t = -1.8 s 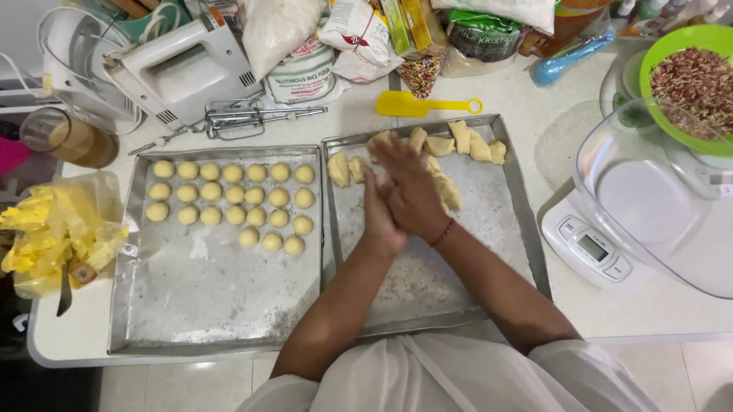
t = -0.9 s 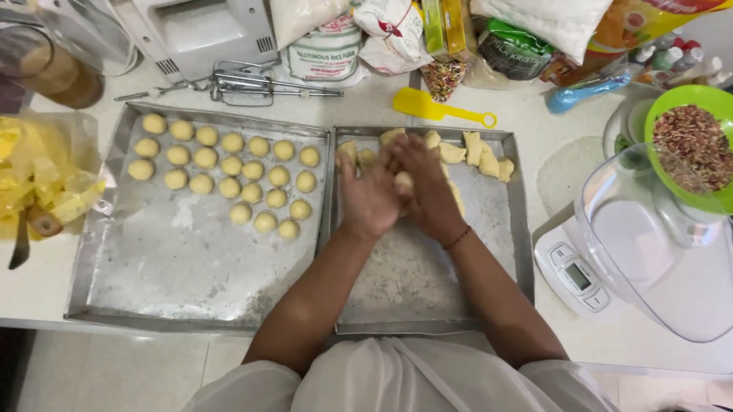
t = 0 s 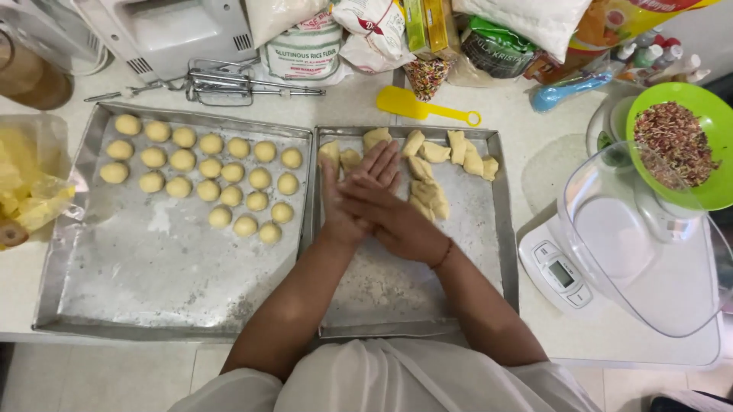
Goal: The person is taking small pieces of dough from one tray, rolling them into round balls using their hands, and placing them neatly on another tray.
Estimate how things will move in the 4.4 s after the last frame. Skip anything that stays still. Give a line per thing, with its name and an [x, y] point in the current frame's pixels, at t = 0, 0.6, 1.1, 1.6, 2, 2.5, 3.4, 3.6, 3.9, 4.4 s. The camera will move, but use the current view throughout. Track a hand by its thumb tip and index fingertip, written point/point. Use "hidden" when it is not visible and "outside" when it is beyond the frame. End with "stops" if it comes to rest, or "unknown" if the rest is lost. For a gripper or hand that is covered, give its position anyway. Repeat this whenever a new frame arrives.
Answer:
left hand: [333, 158]/[383, 139] [348, 176]/[386, 171] [324, 192]/[386, 143] [321, 159]/[393, 147] [322, 158]/[390, 146] [341, 162]/[400, 160] [336, 157]/[400, 149] [336, 160]/[398, 146] [340, 157]/[395, 151] [334, 159]/[393, 152]
right hand: [355, 218]/[340, 190] [382, 186]/[378, 154] [343, 217]/[335, 185] [370, 198]/[368, 168] [370, 196]/[366, 166] [380, 187]/[380, 156] [365, 208]/[373, 157] [355, 230]/[339, 192] [376, 197]/[374, 161] [380, 194]/[371, 165]

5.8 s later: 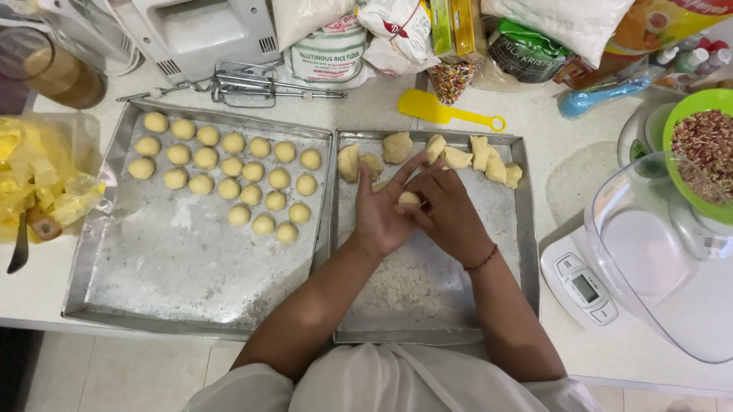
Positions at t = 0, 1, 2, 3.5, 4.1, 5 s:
right hand: [400, 207]/[406, 190] [411, 216]/[393, 187] [377, 236]/[357, 211] [383, 217]/[376, 184] [383, 233]/[373, 198] [384, 216]/[384, 177]

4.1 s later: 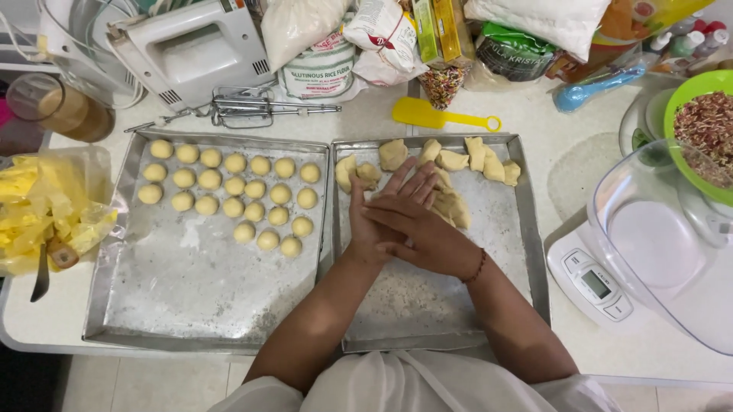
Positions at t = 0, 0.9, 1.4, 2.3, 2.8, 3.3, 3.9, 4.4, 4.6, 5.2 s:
left hand: [346, 174]/[414, 157] [353, 170]/[413, 157] [356, 164]/[415, 163] [337, 171]/[401, 151] [337, 171]/[400, 151] [339, 170]/[406, 153] [343, 174]/[412, 157] [335, 174]/[403, 153] stops
right hand: [379, 244]/[367, 209] [379, 227]/[377, 188] [385, 212]/[378, 186] [398, 212]/[391, 190] [401, 210]/[391, 185] [395, 206]/[392, 186] [391, 213]/[382, 191] [390, 214]/[389, 187] [371, 240]/[363, 210] [379, 239]/[368, 218]

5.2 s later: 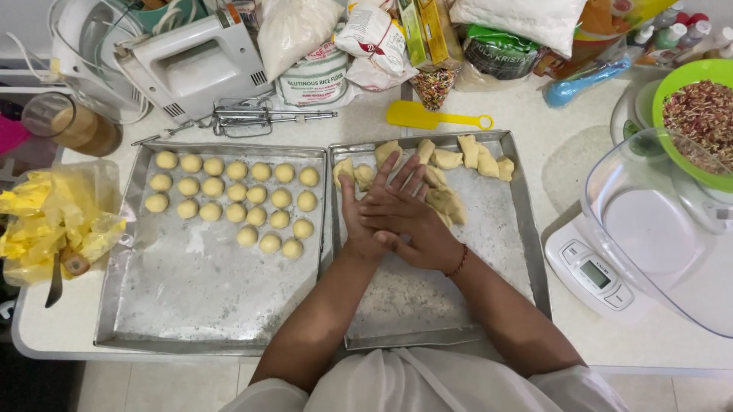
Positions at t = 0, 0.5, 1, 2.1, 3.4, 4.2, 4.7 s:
small pale yellow dough ball: hidden hidden [383, 210] hidden [417, 199] stops
left hand: [336, 175]/[396, 152] [345, 176]/[404, 154] [343, 173]/[405, 156] [349, 166]/[408, 158] [353, 173]/[422, 165] [351, 174]/[412, 164] [369, 174]/[412, 181]
right hand: [374, 233]/[363, 214] [369, 229]/[357, 199] [376, 219]/[368, 191] [373, 223]/[363, 189] [420, 178]/[411, 148] [420, 182]/[409, 150] [409, 194]/[402, 150]

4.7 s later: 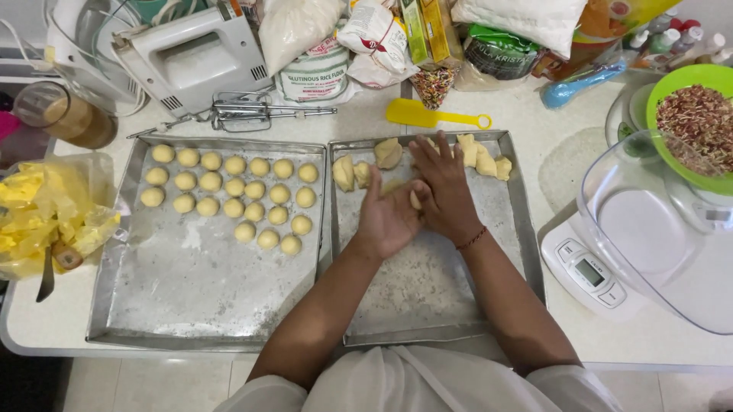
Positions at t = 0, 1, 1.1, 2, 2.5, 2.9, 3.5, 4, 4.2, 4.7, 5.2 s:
small pale yellow dough ball: [416, 199] hidden hidden hidden [395, 185] hidden hidden hidden hidden hidden hidden
left hand: [369, 170]/[413, 179] [359, 163]/[417, 154] [380, 164]/[439, 165] [322, 166]/[378, 138] [338, 163]/[391, 149] [359, 159]/[415, 152] [354, 163]/[415, 153] [336, 169]/[396, 148] [346, 166]/[408, 152] [340, 171]/[396, 155] [340, 170]/[391, 148]
right hand: [410, 191]/[404, 147] [354, 249]/[342, 219] [357, 240]/[351, 209] [384, 213]/[376, 190] [398, 193]/[391, 166] [369, 223]/[360, 199] [366, 228]/[357, 197] [382, 235]/[355, 216] [387, 203]/[378, 180] [373, 240]/[353, 204] [370, 240]/[351, 208]

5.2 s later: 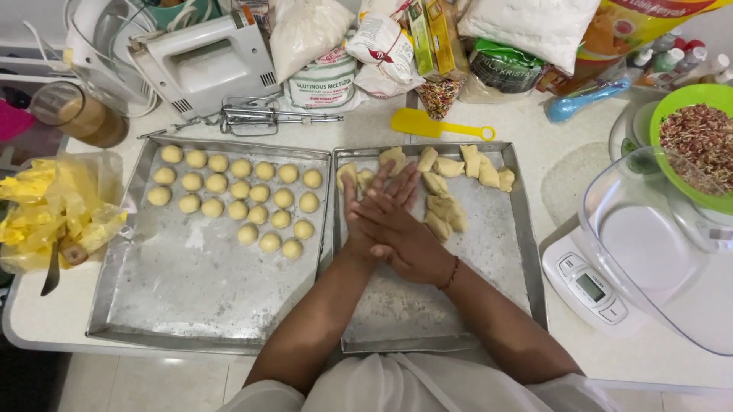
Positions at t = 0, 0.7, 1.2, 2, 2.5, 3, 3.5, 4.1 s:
small pale yellow dough ball: hidden hidden hidden [399, 191] [410, 181] stops
left hand: [343, 177]/[395, 156] [357, 179]/[413, 164] [337, 175]/[391, 155] [359, 170]/[404, 165] [401, 177]/[416, 183] [406, 177]/[419, 182] stops
right hand: [370, 247]/[353, 214] [372, 234]/[362, 202] [373, 237]/[358, 209] [399, 204]/[400, 181] [416, 189]/[417, 168] [414, 196]/[415, 168] [409, 195]/[417, 174] [404, 200]/[410, 170]

